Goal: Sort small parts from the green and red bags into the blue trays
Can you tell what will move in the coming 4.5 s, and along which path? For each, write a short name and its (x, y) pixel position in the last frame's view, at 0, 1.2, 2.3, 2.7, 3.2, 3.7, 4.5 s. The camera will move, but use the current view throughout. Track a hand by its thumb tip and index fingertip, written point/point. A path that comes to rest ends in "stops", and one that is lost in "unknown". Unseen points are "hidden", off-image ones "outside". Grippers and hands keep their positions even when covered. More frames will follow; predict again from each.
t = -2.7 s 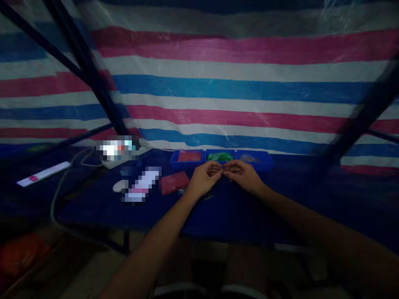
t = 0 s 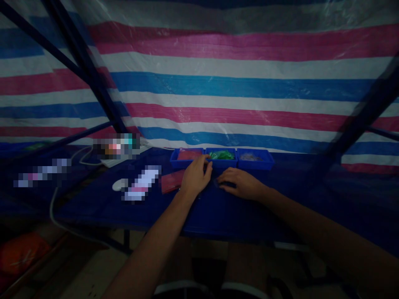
small clear plastic bag: (218, 182) (222, 171) (223, 170) (223, 168) (222, 170) (223, 169) (220, 173)
left hand: (212, 164)/(212, 157) (221, 171)/(222, 164) (223, 174)/(222, 168) (221, 174)/(222, 163) (226, 176)/(226, 171) (222, 169)/(224, 170) (219, 171)/(222, 168)
right hand: (222, 189)/(215, 185) (226, 171)/(226, 165) (226, 172)/(226, 167) (228, 170)/(228, 165) (225, 171)/(225, 166) (225, 171)/(225, 163) (223, 178)/(222, 175)

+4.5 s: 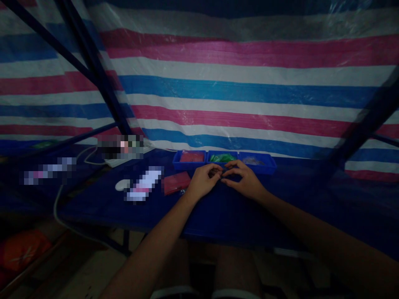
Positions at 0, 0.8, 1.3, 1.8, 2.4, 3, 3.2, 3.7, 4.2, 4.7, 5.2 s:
small clear plastic bag: hidden hidden hidden hidden hidden (198, 194) (202, 196) (233, 238) (226, 172) (227, 170) (229, 173)
left hand: (221, 174)/(224, 171) (224, 174)/(223, 169) (222, 175)/(221, 172) (222, 176)/(227, 173) (224, 177)/(223, 168) (203, 176)/(204, 176) (212, 204)/(212, 198) (231, 250)/(244, 251) (224, 171)/(225, 164) (226, 170)/(223, 162) (231, 174)/(232, 173)
right hand: (225, 181)/(224, 177) (230, 174)/(227, 169) (230, 172)/(228, 166) (229, 175)/(226, 172) (227, 175)/(224, 170) (238, 166)/(236, 165) (226, 180)/(222, 179) (225, 182)/(222, 182) (226, 174)/(223, 166) (230, 171)/(229, 168) (234, 176)/(228, 172)

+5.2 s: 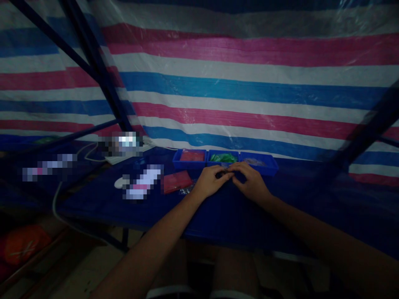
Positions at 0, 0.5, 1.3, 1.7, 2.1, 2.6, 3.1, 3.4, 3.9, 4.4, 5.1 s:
small clear plastic bag: (200, 183) (200, 183) (200, 183) (200, 183) (200, 183) (200, 183) (200, 183) (200, 183) (200, 183) (205, 185) (223, 178)
left hand: (232, 175)/(233, 173) (228, 177)/(232, 177) (226, 172)/(223, 157) (229, 176)/(227, 162) (228, 171)/(233, 168) (228, 173)/(226, 162) (222, 168)/(224, 161) (220, 168)/(223, 164) (194, 175)/(192, 175) (202, 196)/(205, 191) (224, 173)/(223, 176)
right hand: (234, 176)/(229, 172) (236, 173)/(235, 160) (235, 174)/(231, 169) (234, 175)/(231, 169) (234, 174)/(232, 170) (236, 173)/(231, 169) (240, 170)/(245, 156) (236, 173)/(235, 161) (234, 176)/(232, 164) (232, 177)/(232, 162) (229, 189)/(220, 184)

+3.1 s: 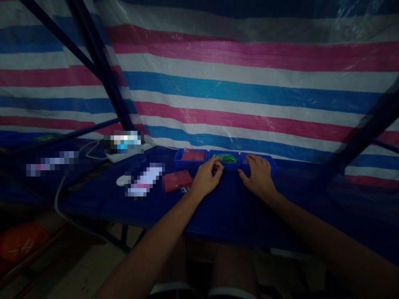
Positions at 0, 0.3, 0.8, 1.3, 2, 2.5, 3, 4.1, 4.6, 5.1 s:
small clear plastic bag: hidden hidden (200, 181) (205, 184) (223, 177) (226, 176) (228, 176) stops
left hand: (222, 168)/(225, 161) (220, 168)/(224, 164) (195, 174)/(193, 174) (202, 195)/(205, 189) (224, 173)/(223, 176) (225, 178)/(227, 178) (227, 179)/(229, 178) (227, 174)/(229, 176) stops
right hand: (239, 170)/(245, 156) (236, 173)/(236, 161) (234, 175)/(232, 163) (232, 176)/(232, 162) (228, 189)/(220, 184) (230, 180)/(227, 172) (231, 179)/(228, 169) (233, 174)/(233, 165) (234, 178)/(231, 170) (235, 180)/(231, 170)

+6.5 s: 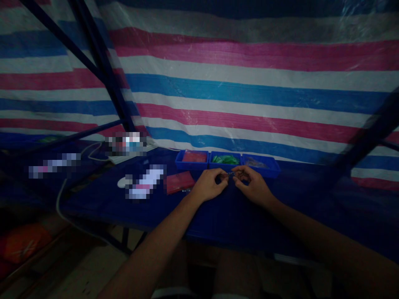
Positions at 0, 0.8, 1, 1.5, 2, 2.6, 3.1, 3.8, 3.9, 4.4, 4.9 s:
left hand: (226, 181)/(229, 180) (229, 175)/(231, 176) (229, 176)/(231, 176) (229, 176)/(231, 176) (229, 173)/(231, 175) (229, 175)/(228, 177) (233, 181)/(234, 179) (230, 178)/(233, 175) (226, 174)/(229, 170) (188, 176)/(190, 173) (182, 173)/(186, 165)
right hand: (234, 179)/(232, 171) (235, 176)/(232, 172) (234, 177)/(232, 173) (234, 178)/(233, 173) (234, 178)/(234, 173) (239, 172)/(237, 171) (233, 183)/(228, 178) (240, 175)/(233, 171) (246, 168)/(242, 158) (243, 169)/(240, 164) (238, 175)/(235, 169)

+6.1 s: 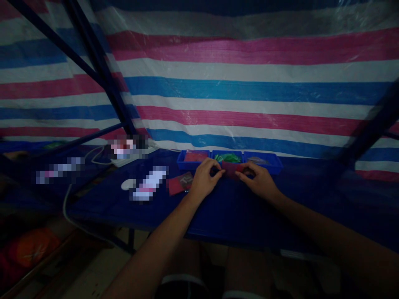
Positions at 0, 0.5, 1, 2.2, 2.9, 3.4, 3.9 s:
red plastic bag: (231, 169) (229, 167) (232, 172) (228, 164) (198, 155) stops
left hand: (225, 171)/(222, 169) (225, 171)/(229, 168) (231, 181)/(232, 169) (225, 169)/(219, 160) (195, 153)/(190, 144) (205, 166)/(204, 160) (195, 180)/(193, 175)

